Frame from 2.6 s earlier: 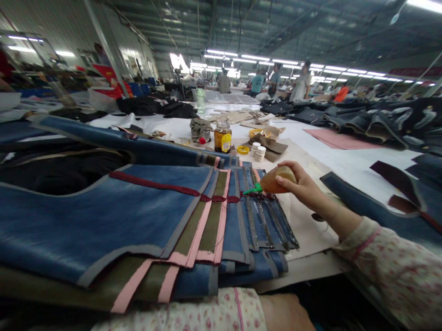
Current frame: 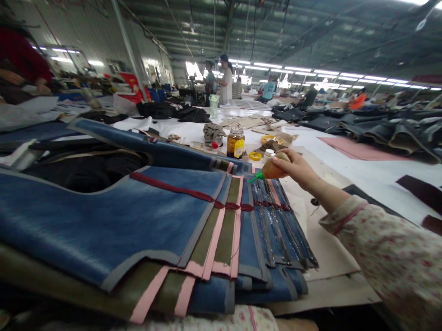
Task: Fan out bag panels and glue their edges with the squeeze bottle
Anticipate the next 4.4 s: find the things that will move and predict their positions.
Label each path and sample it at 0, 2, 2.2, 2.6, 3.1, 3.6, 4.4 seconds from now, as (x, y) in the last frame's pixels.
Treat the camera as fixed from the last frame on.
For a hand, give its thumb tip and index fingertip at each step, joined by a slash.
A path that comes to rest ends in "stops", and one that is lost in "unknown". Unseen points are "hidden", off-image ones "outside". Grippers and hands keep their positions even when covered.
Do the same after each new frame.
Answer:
amber glue squeeze bottle with green nozzle: (274, 168) (280, 185) (281, 187) (285, 194) (287, 205) (299, 228) (299, 230)
right hand: (271, 159)/(274, 155) (277, 173)/(277, 172) (280, 176)/(280, 173) (285, 183)/(284, 179) (288, 192)/(284, 190) (300, 212)/(291, 208) (302, 219)/(296, 206)

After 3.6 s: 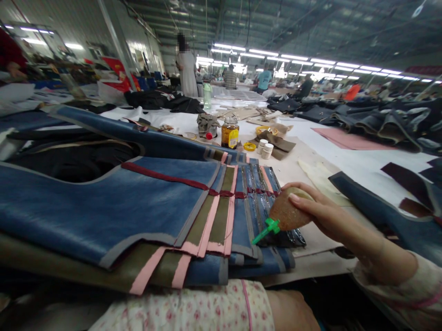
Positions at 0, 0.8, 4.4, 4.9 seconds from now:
amber glue squeeze bottle with green nozzle: (288, 211) (288, 213) (256, 155) (256, 166)
right hand: (289, 196)/(281, 193) (291, 202)/(286, 191) (253, 145)/(254, 142) (252, 153)/(253, 153)

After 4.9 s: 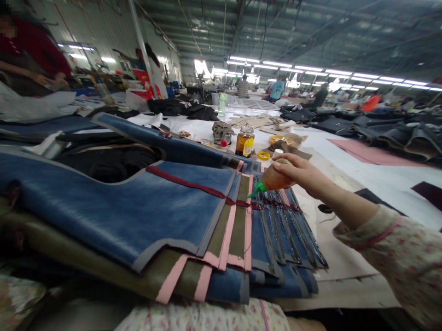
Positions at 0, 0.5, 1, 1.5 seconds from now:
amber glue squeeze bottle with green nozzle: (274, 177) (279, 187) (282, 198) (285, 210)
right hand: (272, 164)/(271, 163) (276, 172)/(272, 170) (280, 181)/(274, 178) (287, 194)/(278, 189)

